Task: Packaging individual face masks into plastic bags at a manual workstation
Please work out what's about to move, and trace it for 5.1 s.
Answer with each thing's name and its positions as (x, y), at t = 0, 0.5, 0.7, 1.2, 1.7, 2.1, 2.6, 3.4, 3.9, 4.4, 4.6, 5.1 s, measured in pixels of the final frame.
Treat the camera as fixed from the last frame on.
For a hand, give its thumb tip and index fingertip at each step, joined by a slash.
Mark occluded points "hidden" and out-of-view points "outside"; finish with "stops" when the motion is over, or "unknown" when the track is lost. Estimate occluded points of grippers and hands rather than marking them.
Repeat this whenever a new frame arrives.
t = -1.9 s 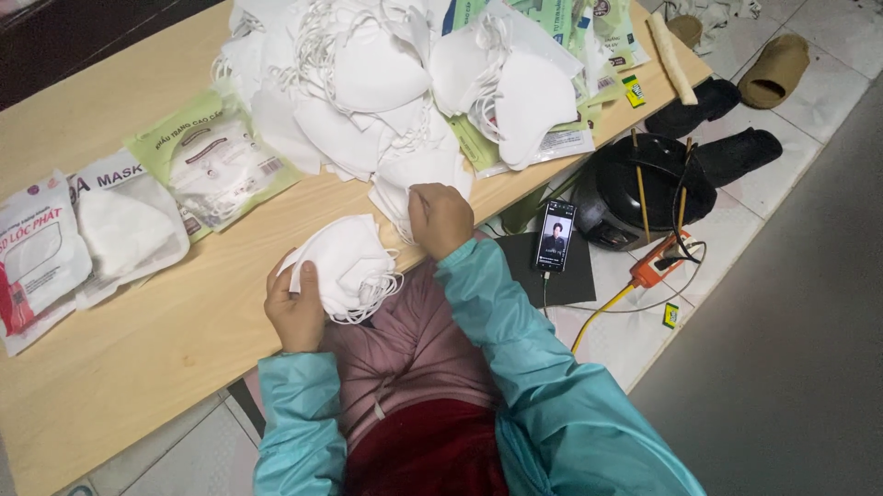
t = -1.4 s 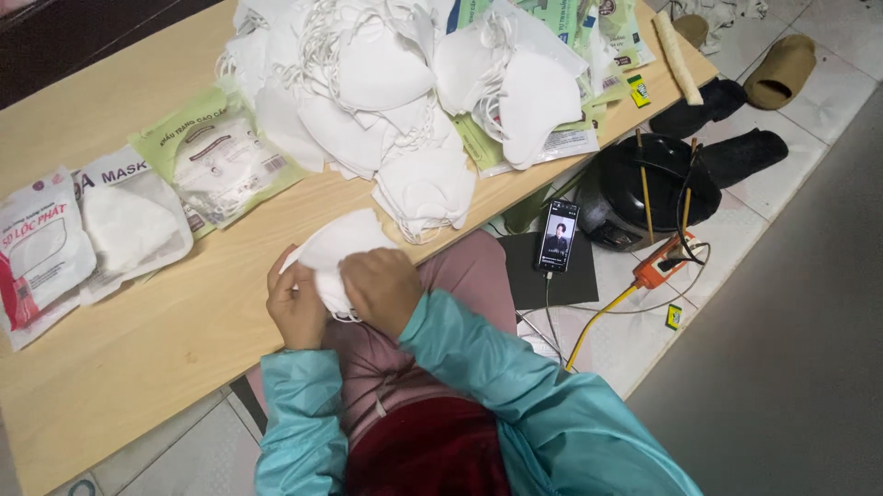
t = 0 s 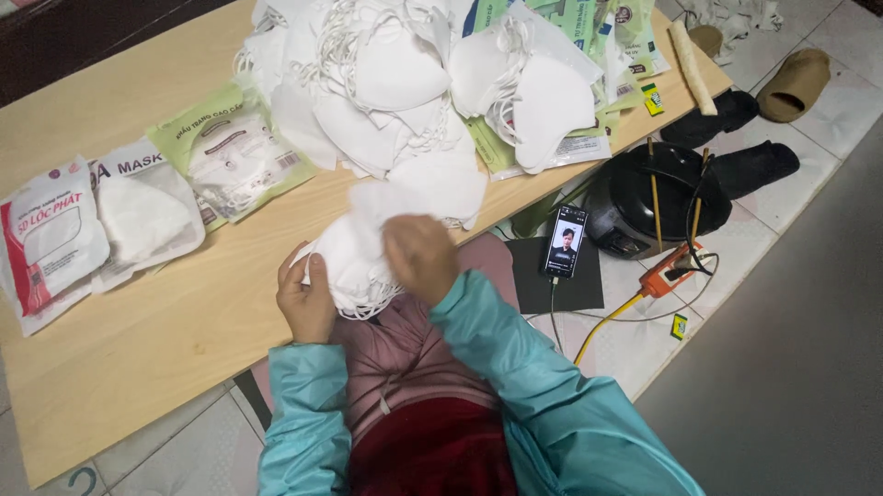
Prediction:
stack of white face masks: (352, 267) (355, 259) (354, 259) (352, 251) (330, 260) (293, 271) (311, 259) (340, 269) (330, 270) (349, 265) (351, 266) (332, 264)
small bundle of white face masks: hidden hidden hidden hidden hidden (358, 262) (384, 213) (419, 190) stops
white folded face mask: (385, 216) (353, 253) (355, 254) (355, 245) hidden hidden hidden hidden hidden hidden hidden hidden
white folded face mask: hidden (436, 183) (435, 184) (422, 193) (333, 257) hidden hidden hidden hidden hidden hidden hidden
white folded face mask: hidden hidden hidden hidden hidden hidden hidden (411, 192) (331, 264) (349, 265) (351, 266) hidden
white folded face mask: hidden hidden hidden hidden hidden hidden hidden hidden hidden (426, 185) (428, 186) (334, 256)
left hand: (317, 257)/(319, 253) (319, 258)/(318, 255) (317, 258)/(316, 255) (307, 255)/(306, 243) (299, 271)/(291, 268) (266, 280)/(257, 272) (282, 261)/(278, 248) (306, 269)/(302, 255) (308, 269)/(315, 264) (313, 270)/(299, 247) (314, 272)/(313, 252) (305, 266)/(314, 260)
right hand: (383, 238)/(381, 227) (400, 239)/(403, 210) (423, 232)/(420, 211) (414, 223)/(407, 204) (346, 312)/(338, 296) (352, 264)/(373, 205) (388, 225)/(414, 160) (431, 198)/(416, 177) (351, 283)/(336, 266) (423, 224)/(424, 198) (434, 205)/(429, 193) (333, 289)/(328, 278)

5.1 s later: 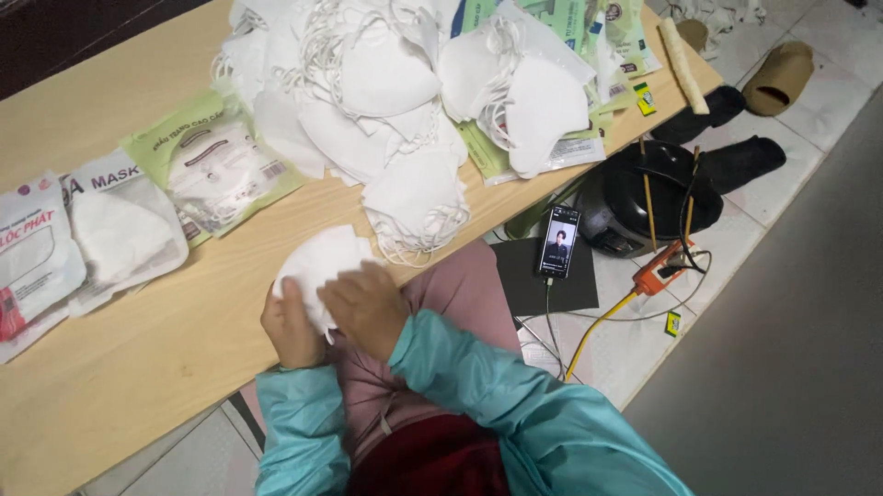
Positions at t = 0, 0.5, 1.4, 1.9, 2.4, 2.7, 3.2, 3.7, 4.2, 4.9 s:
stack of white face masks: (323, 276) (341, 275) (327, 278) (339, 276) (333, 276) (338, 278) (342, 279) (342, 279) (340, 278) (347, 276)
white folded face mask: hidden (413, 191) (329, 271) (338, 271) hidden hidden hidden hidden hidden hidden
white folded face mask: hidden hidden hidden (412, 190) (333, 269) (337, 272) (342, 273) hidden hidden hidden
white folded face mask: hidden hidden hidden hidden hidden hidden (417, 183) (374, 209) (338, 270) (346, 267)
left hand: (294, 279)/(304, 272) (307, 278)/(294, 261) (305, 276)/(301, 268) (306, 281)/(302, 269) (301, 281)/(303, 276) (301, 279)/(266, 263) (303, 280)/(302, 268) (301, 277)/(303, 269) (299, 279)/(300, 273) (303, 278)/(294, 265)
right hand: (325, 302)/(319, 291) (407, 231)/(409, 205) (349, 277)/(346, 265) (405, 215)/(403, 207) (328, 314)/(325, 301) (389, 229)/(390, 206) (417, 221)/(415, 202) (374, 240)/(377, 234) (363, 255)/(365, 248) (396, 228)/(394, 216)

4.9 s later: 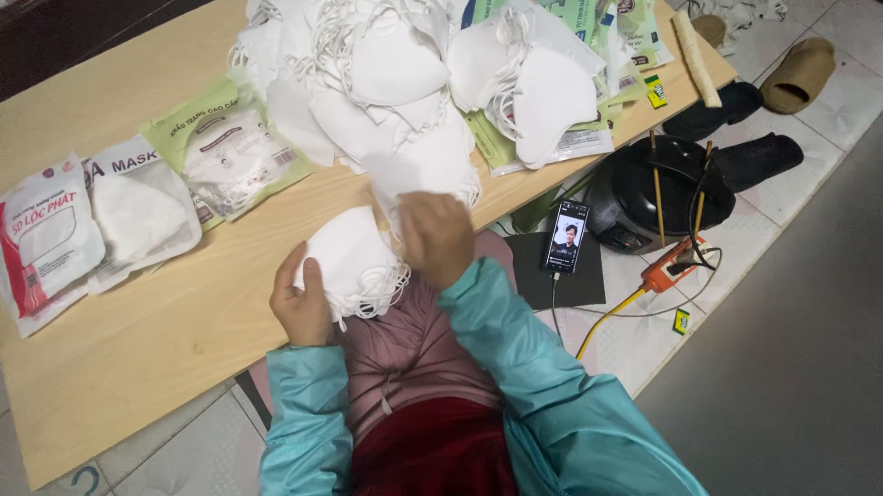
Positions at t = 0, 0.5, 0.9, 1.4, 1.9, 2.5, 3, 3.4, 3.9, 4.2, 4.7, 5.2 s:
white folded face mask: (400, 182) (341, 252) (347, 254) (346, 255) hidden hidden hidden hidden hidden hidden hidden hidden
white folded face mask: hidden hidden (425, 172) (422, 174) (340, 251) (347, 257) (350, 255) (350, 255) hidden hidden hidden hidden
white folded face mask: hidden hidden hidden hidden hidden hidden (422, 175) (412, 185) (346, 250) (350, 254) (347, 256) hidden
white folded face mask: hidden hidden hidden hidden hidden hidden hidden hidden hidden hidden (425, 168) (342, 250)
left hand: (310, 263)/(302, 250) (312, 263)/(311, 259) (314, 263)/(310, 261) (312, 263)/(277, 246) (299, 268)/(312, 259) (312, 262)/(313, 258) (315, 262)/(314, 259) (315, 264)/(303, 249) (313, 264)/(313, 260) (305, 263)/(308, 261) (302, 263)/(299, 272) (305, 269)/(297, 262)
right hand: (401, 214)/(399, 203) (365, 255)/(361, 244) (424, 212)/(424, 185) (423, 205)/(424, 199) (334, 281)/(336, 276) (416, 208)/(418, 187) (426, 192)/(423, 184) (430, 177)/(426, 168) (325, 299)/(327, 279) (412, 213)/(411, 192) (421, 189)/(421, 178) (332, 288)/(332, 280)

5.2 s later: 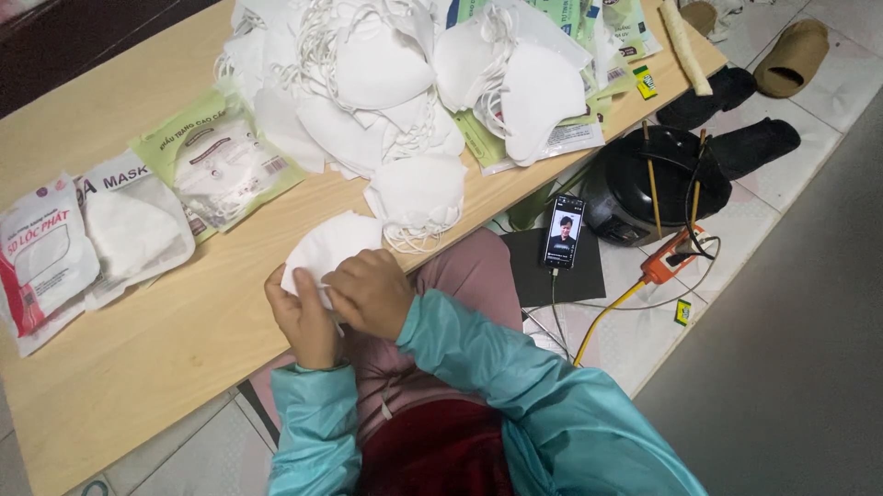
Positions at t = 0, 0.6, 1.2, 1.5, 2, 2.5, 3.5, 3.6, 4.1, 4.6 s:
stack of white face masks: (335, 265) (347, 267) (345, 264) (341, 265) (348, 264) (349, 265) stops
white folded face mask: hidden (414, 187) (402, 185) (343, 252) (348, 256) (349, 256) hidden hidden hidden hidden
white folded face mask: hidden hidden hidden hidden (415, 190) (413, 190) (357, 265) stops
left hand: (299, 274)/(292, 267) (316, 270)/(318, 253) (319, 267)/(321, 253) (307, 275)/(326, 270) (317, 269)/(300, 252) (317, 272)/(318, 258) (318, 266)/(319, 263) (317, 267)/(320, 264) (321, 267)/(323, 268) (323, 271)/(289, 255)
right hand: (327, 292)/(327, 284) (411, 210)/(412, 194) (410, 196)/(404, 187) (352, 268)/(345, 261) (441, 185)/(459, 151) (440, 187)/(450, 162) (414, 198)/(418, 180) (431, 191)/(449, 157) (433, 196)/(444, 184) (428, 187)/(433, 180)

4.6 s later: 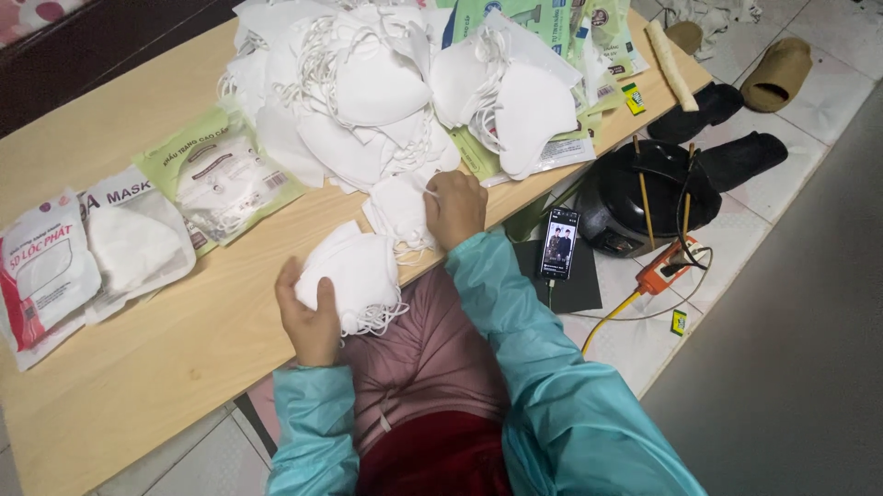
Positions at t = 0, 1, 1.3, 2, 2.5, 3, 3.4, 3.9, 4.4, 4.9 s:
white folded face mask: (404, 204) (351, 269) (350, 268) hidden hidden hidden hidden hidden hidden hidden
white folded face mask: hidden (409, 202) (409, 202) (376, 235) (356, 270) (355, 271) (356, 270) hidden hidden hidden
white folded face mask: hidden hidden hidden hidden hidden (408, 199) (404, 184) (356, 272) stops
left hand: (322, 278)/(289, 263) (308, 278)/(318, 283) (319, 272)/(320, 284) (296, 282)/(330, 270) (312, 279)/(319, 275) (316, 278)/(319, 274) (324, 278)/(324, 265) (325, 276)/(328, 273) (324, 277)/(325, 274) (321, 279)/(317, 272)
right hand: (424, 197)/(430, 190) (429, 196)/(441, 169) (430, 203)/(439, 174) (413, 201)/(417, 190) (398, 217)/(396, 206) (431, 198)/(441, 172) (440, 167)/(441, 159) (369, 244)/(371, 234) (427, 199)/(441, 175) (440, 166)/(442, 159)

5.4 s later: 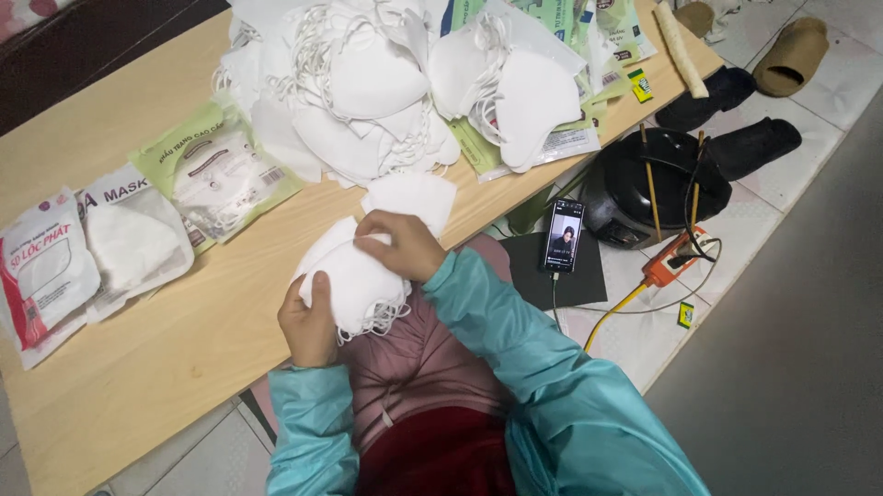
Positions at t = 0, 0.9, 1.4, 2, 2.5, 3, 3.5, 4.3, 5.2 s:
white folded face mask: (411, 200) (397, 198) (355, 264) (355, 270) (356, 269) hidden hidden hidden hidden
white folded face mask: hidden hidden (408, 194) (401, 203) (407, 178) (352, 252) (357, 233) (347, 259) (154, 334)
left hand: (320, 273)/(321, 273) (318, 273)/(304, 262) (301, 278)/(322, 274) (324, 275)/(322, 270) (322, 275)/(310, 262) (310, 282)/(307, 266) (285, 281)/(298, 256) (292, 283)/(306, 285) (114, 368)/(97, 362)
right hand: (353, 241)/(352, 231) (420, 179)/(420, 175) (368, 228)/(362, 217) (420, 200)/(433, 172) (436, 163)/(434, 146) (375, 218)/(373, 203) (388, 198)/(385, 187) (370, 211)/(366, 199) (328, 345)/(295, 298)

